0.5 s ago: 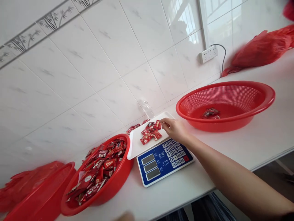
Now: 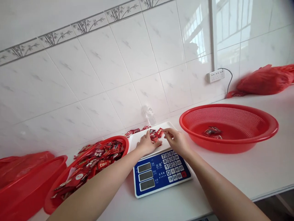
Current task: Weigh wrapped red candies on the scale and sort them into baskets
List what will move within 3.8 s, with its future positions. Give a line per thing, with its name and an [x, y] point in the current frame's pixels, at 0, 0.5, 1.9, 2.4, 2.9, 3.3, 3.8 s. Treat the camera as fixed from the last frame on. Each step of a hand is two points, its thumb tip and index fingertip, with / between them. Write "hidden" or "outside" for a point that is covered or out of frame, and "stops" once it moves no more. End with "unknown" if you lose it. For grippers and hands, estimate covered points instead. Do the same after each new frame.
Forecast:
handful of red wrapped candies: [153, 137] [149, 140] [89, 150] [39, 185] hidden hidden hidden
left hand: [162, 141]/[150, 131] [149, 145]/[151, 136] [88, 152]/[92, 149] [38, 183]/[37, 187] [94, 137]/[93, 134] [157, 130]/[153, 125] [160, 129]/[159, 131]
right hand: [166, 133]/[162, 132] [165, 135]/[162, 133] [168, 142]/[168, 137] unknown

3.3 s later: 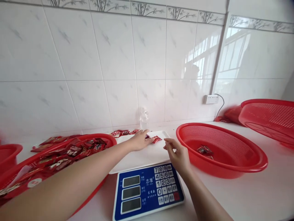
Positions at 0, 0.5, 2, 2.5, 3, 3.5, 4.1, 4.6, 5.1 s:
square red packet with yellow lettering: hidden hidden hidden hidden hidden [94, 167] [123, 151] [136, 160] [136, 160]
shiny red-orange candy packet: hidden hidden hidden hidden hidden [94, 163] [118, 134] [106, 139] [93, 160]
left hand: [155, 139]/[150, 131] [157, 138]/[154, 139] outside [82, 158]/[86, 156] [102, 188]/[100, 185] [89, 179]/[97, 166] [125, 141]/[126, 135] [113, 142]/[111, 140] [98, 156]/[97, 157]

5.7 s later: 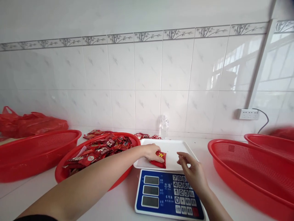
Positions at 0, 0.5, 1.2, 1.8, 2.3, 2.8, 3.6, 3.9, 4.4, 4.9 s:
square red packet with yellow lettering: [159, 159] [177, 153] [144, 127] [124, 128] hidden hidden hidden hidden hidden hidden
left hand: [166, 163]/[160, 155] [179, 149]/[178, 146] [144, 126]/[143, 125] [127, 125]/[126, 124] [120, 158]/[125, 157] [125, 156]/[133, 152] [125, 151]/[128, 151] [126, 175]/[137, 161] [128, 151]/[130, 149] [127, 147]/[127, 148]
right hand: [180, 157]/[177, 154] [181, 153]/[176, 147] [179, 162]/[177, 155] unknown

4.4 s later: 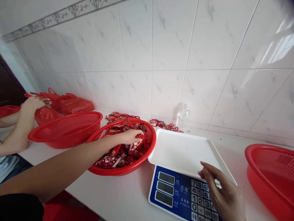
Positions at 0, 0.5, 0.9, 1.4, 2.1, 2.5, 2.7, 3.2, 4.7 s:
large red packet with white label: hidden [140, 146] [143, 141] [182, 161] [182, 161] [182, 161] [182, 161] [182, 161] [187, 163]
red candy packet with black character: hidden hidden hidden [160, 141] [164, 151] stops
red candy packet with gold character: hidden hidden hidden hidden hidden hidden hidden [155, 125] [187, 146]
left hand: [141, 140]/[144, 137] [141, 136]/[140, 137] [142, 142]/[141, 141] [168, 131]/[170, 124] [146, 156]/[149, 149] unknown

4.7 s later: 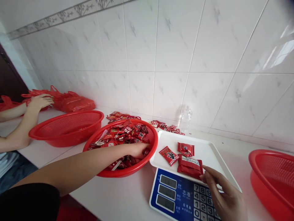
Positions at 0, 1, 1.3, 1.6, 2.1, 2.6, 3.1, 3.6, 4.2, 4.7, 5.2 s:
small dark red candy: hidden [169, 134] hidden hidden hidden [172, 141] [172, 141] [172, 141] [172, 141] [172, 141] [169, 141]
small red and gold candy: hidden [172, 143] hidden hidden hidden [181, 148] [178, 147] [179, 143] [179, 142] [178, 149] hidden
left hand: [145, 159]/[150, 153] [172, 140]/[174, 135] [188, 153]/[182, 140] [200, 168]/[193, 146] [190, 147]/[187, 134] [163, 179]/[166, 166] [157, 172]/[159, 160] [158, 172]/[161, 160] [157, 172]/[161, 162] [158, 174]/[162, 163] [157, 171]/[161, 162]
right hand: [206, 177]/[203, 169] [207, 175]/[202, 168] [207, 175]/[202, 168] [208, 175]/[202, 168] [204, 173]/[199, 165] [198, 168]/[193, 161] [181, 151]/[181, 145] [180, 150]/[181, 145] [177, 147]/[178, 143] [188, 154]/[181, 155] [166, 147]/[166, 139]

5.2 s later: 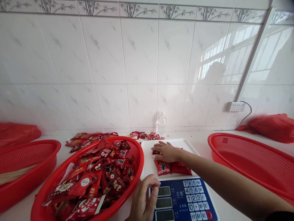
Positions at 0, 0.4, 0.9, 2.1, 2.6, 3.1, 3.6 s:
red candy packet with gold character: [168, 153] [165, 156] [163, 153] [158, 156] stops
small red and gold candy: hidden hidden hidden [168, 146] [164, 145] [209, 142] hidden
left hand: [155, 190]/[155, 177] [156, 193]/[157, 180] [157, 190]/[157, 177] [158, 190]/[160, 179] [158, 192]/[160, 181] stops
right hand: [154, 159]/[152, 151] [169, 156]/[165, 149] [169, 161]/[165, 148] [169, 151]/[168, 145] [165, 150]/[165, 145] [210, 145]/[212, 146] [193, 163]/[188, 149]

